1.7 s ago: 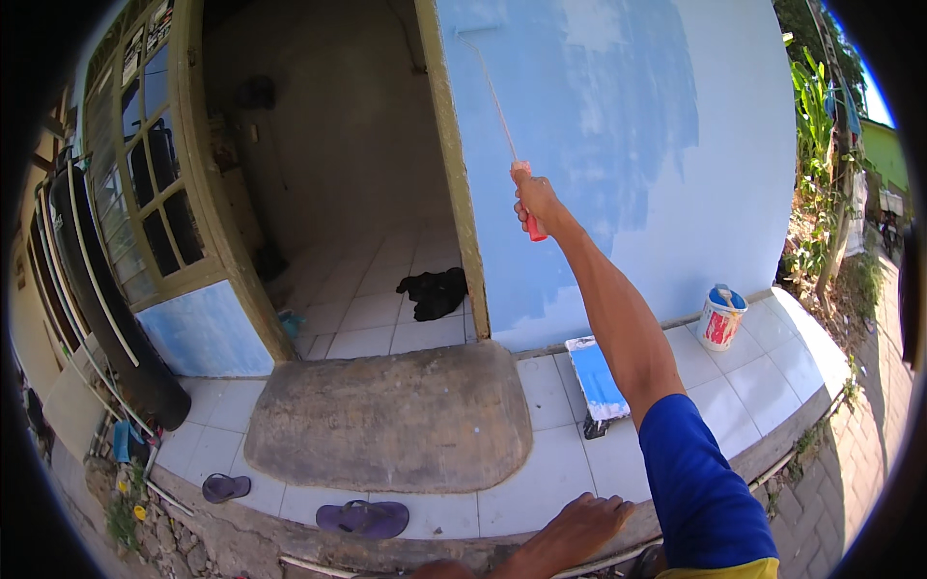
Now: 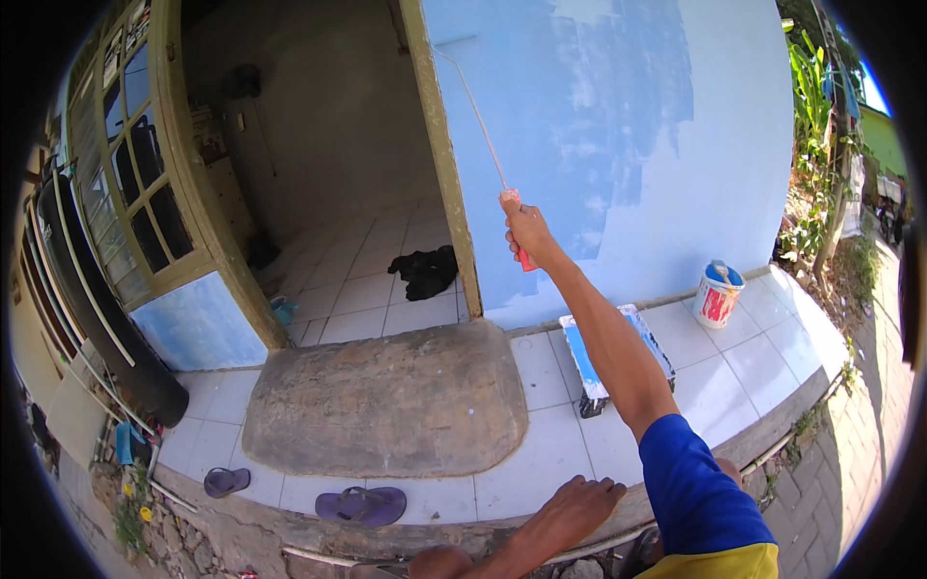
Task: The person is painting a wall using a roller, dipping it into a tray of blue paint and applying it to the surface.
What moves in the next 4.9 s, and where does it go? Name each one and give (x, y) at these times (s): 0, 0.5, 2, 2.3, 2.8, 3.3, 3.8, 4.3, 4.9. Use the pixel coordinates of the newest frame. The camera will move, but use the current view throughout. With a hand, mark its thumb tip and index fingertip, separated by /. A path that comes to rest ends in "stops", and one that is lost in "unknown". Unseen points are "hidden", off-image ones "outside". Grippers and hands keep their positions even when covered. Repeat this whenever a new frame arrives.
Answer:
paint roller with red handle: (491, 148) (505, 261) (559, 239) (563, 281) (587, 236) (594, 264) (656, 352) (661, 394) (669, 406)
left hand: (609, 508)/(615, 492) (604, 514)/(617, 500) (606, 517)/(614, 497) (605, 519)/(615, 503) (604, 517)/(615, 501) (604, 520)/(617, 503) (588, 551)/(597, 531) (595, 546)/(608, 522) (598, 536)/(608, 513)
right hand: (504, 195)/(512, 226) (520, 324)/(524, 347) (578, 324)/(583, 298) (585, 370)/(592, 348) (602, 319)/(607, 298) (612, 341)/(617, 320) (685, 394)/(685, 382) (681, 428)/(682, 418) (692, 444)/(694, 431)

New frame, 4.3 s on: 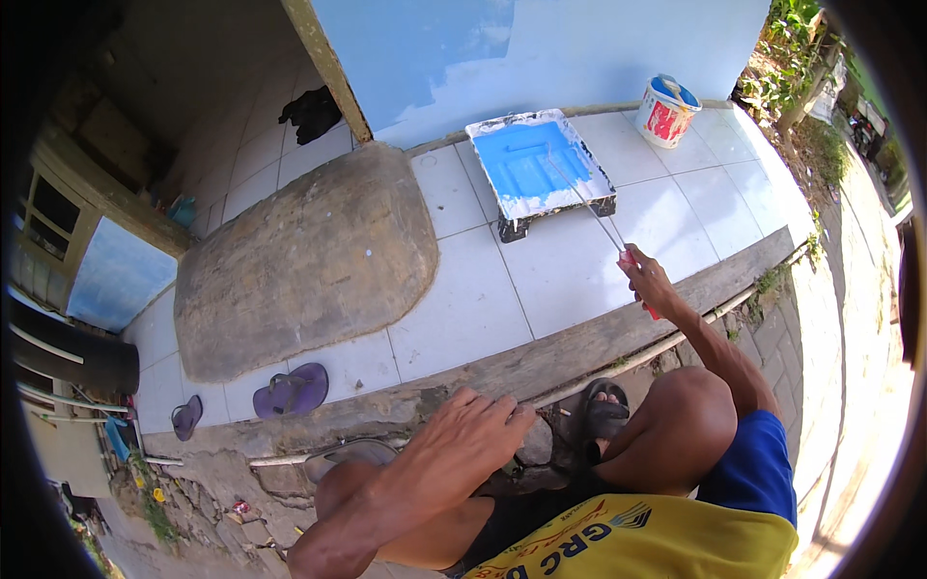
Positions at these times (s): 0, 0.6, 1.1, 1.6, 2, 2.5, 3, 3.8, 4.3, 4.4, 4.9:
paint roller with red handle: (597, 217) (608, 234) (598, 237) (562, 172) (548, 147) (548, 121) (533, 154) (514, 39) (502, 35) (503, 46) outside
left hand: (513, 447)/(527, 413) (518, 430)/(528, 396) (515, 425)/(523, 400) (505, 424)/(513, 390) (503, 427)/(504, 392) (510, 433)/(512, 405) (507, 435)/(519, 403) (503, 504)/(500, 481) outside/(442, 567) outside/(444, 535) (526, 443)/(452, 396)
right hand: (625, 263)/(625, 249) (640, 285)/(642, 267) (634, 306)/(638, 285) (600, 258)/(602, 231) (588, 200)/(588, 178) (583, 171)/(585, 146) (574, 201)/(573, 174) (556, 57)/(550, 64) (526, 54)/(528, 55) (522, 60)/(525, 60) outside

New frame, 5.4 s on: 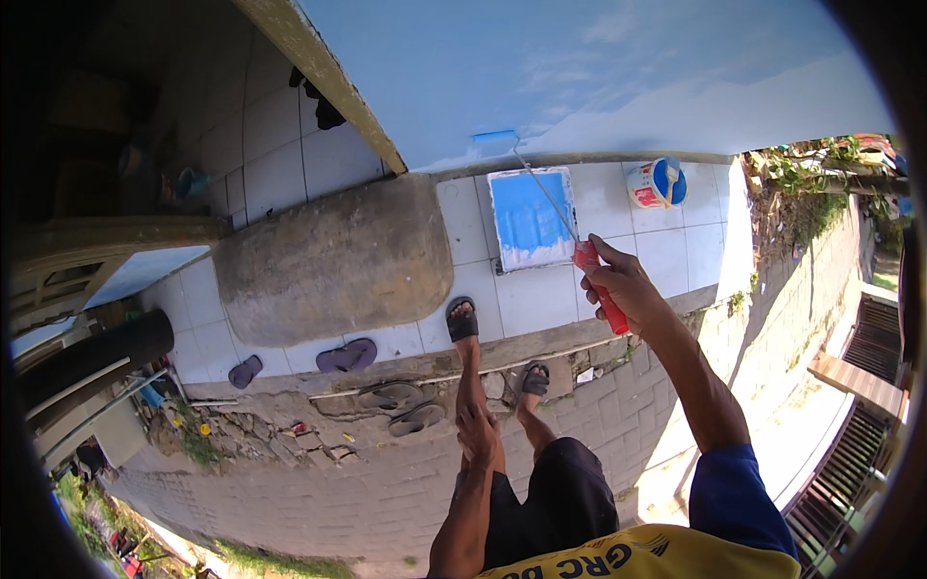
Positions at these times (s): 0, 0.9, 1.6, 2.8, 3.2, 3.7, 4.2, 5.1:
paint roller with red handle: (559, 214) (564, 222) (519, 212) (480, 224) (462, 206) (461, 207) (451, 206) (512, 195)
right hand: (588, 270)/(586, 240) (608, 302)/(609, 256) (548, 267)/(552, 239) (491, 260)/(500, 232) (470, 238)/(469, 229) (468, 241)/(467, 227) (460, 242)/(458, 232) (526, 230)/(521, 221)

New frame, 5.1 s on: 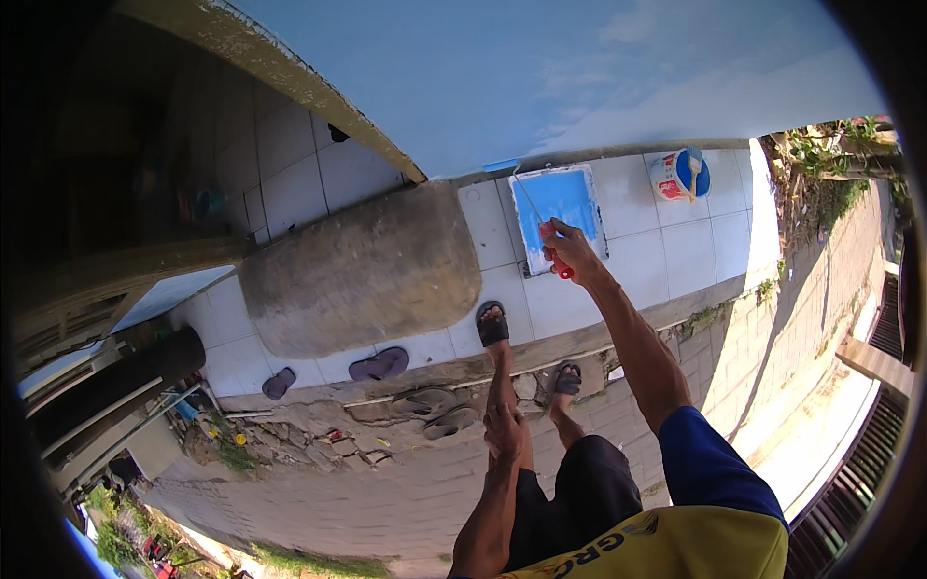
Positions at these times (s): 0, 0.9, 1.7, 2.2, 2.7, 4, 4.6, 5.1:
paint roller with red handle: (532, 206) (544, 205) (568, 203) (601, 217) (588, 210) (604, 314) (605, 356) (596, 302)
paint tray with blue paint: (558, 217) (558, 217) (558, 217) (558, 217) (558, 217) (558, 222) (567, 262) (562, 259)
left hand: (522, 415)/(504, 402) (517, 416)/(499, 404) (513, 414)/(496, 400) (515, 412)/(496, 400) (513, 412)/(495, 401) (517, 432)/(501, 420) stops
right hand: (548, 241)/(543, 231) (553, 236)/(549, 224) (585, 233)/(585, 217) (626, 271)/(624, 244) (615, 258)/(611, 237) (624, 380)/(614, 376) (619, 415)/(618, 405) (604, 344)/(609, 331)

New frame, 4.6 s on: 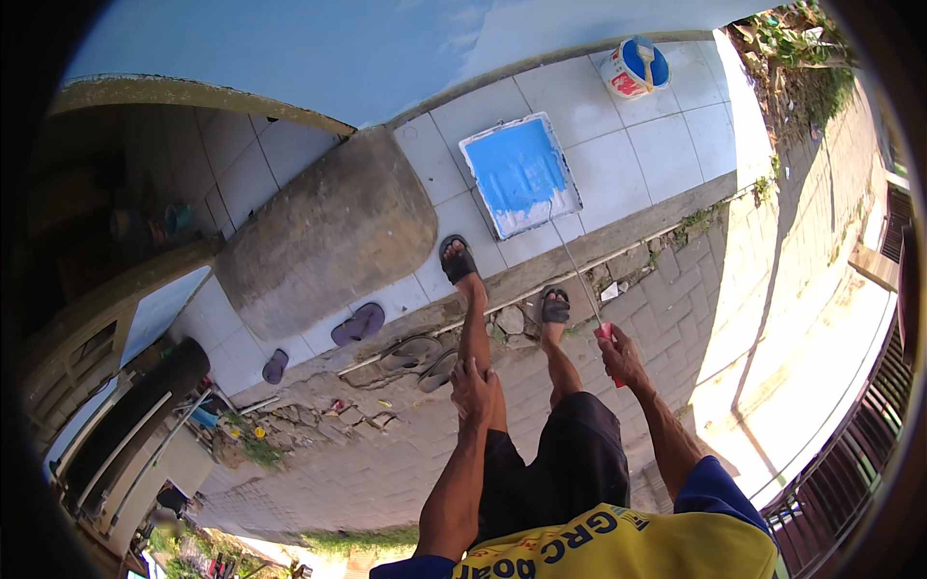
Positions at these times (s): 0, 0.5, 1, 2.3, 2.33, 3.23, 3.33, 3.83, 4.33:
paint roller with red handle: (577, 271) (557, 212) (563, 231) (571, 243) (575, 243) (543, 136) (540, 129) (548, 120) (586, 100)
left hand: (491, 371)/(471, 358) (491, 371)/(472, 359) (492, 370)/(472, 357) (490, 366)/(470, 354) (491, 364)/(471, 352) (497, 350)/(477, 338) (496, 347)/(477, 336) stops
right hand: (602, 338)/(601, 327) (575, 257)/(580, 242) (590, 290)/(594, 273) (593, 303)/(598, 287) (595, 303)/(600, 287) (566, 174)/(570, 179) (562, 167)/(567, 174) (581, 174)/(580, 173) (650, 204)/(644, 185)

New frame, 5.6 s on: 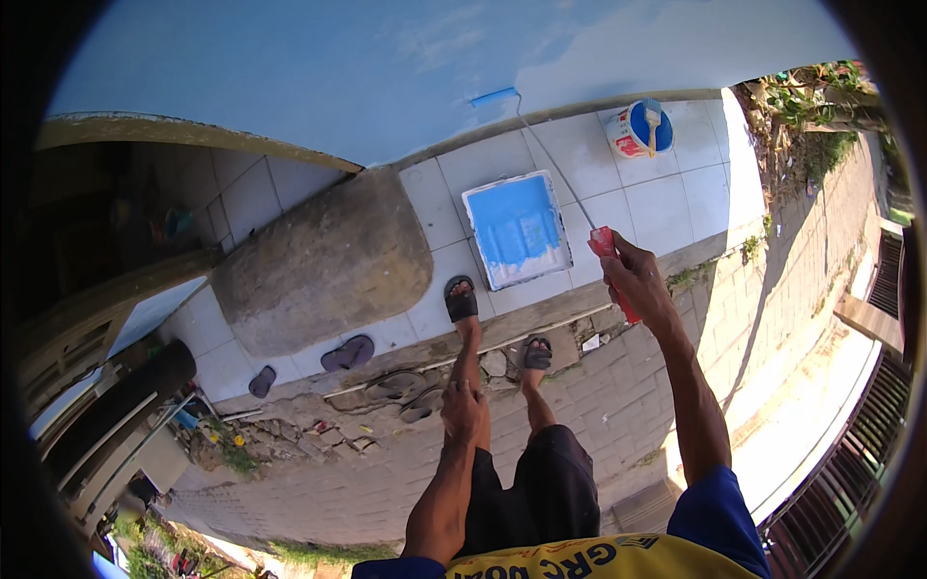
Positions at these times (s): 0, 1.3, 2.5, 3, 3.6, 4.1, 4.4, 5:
paint roller with red handle: (566, 185) (511, 183) (519, 188) (565, 207) (504, 190) (510, 178) (520, 183) (561, 191)
right hand: (607, 260)/(596, 239) (535, 222)/(528, 220) (552, 255)/(545, 237) (623, 341)/(611, 292) (533, 244)/(525, 235) (534, 226)/(528, 224) (549, 237)/(542, 226) (614, 311)/(603, 272)

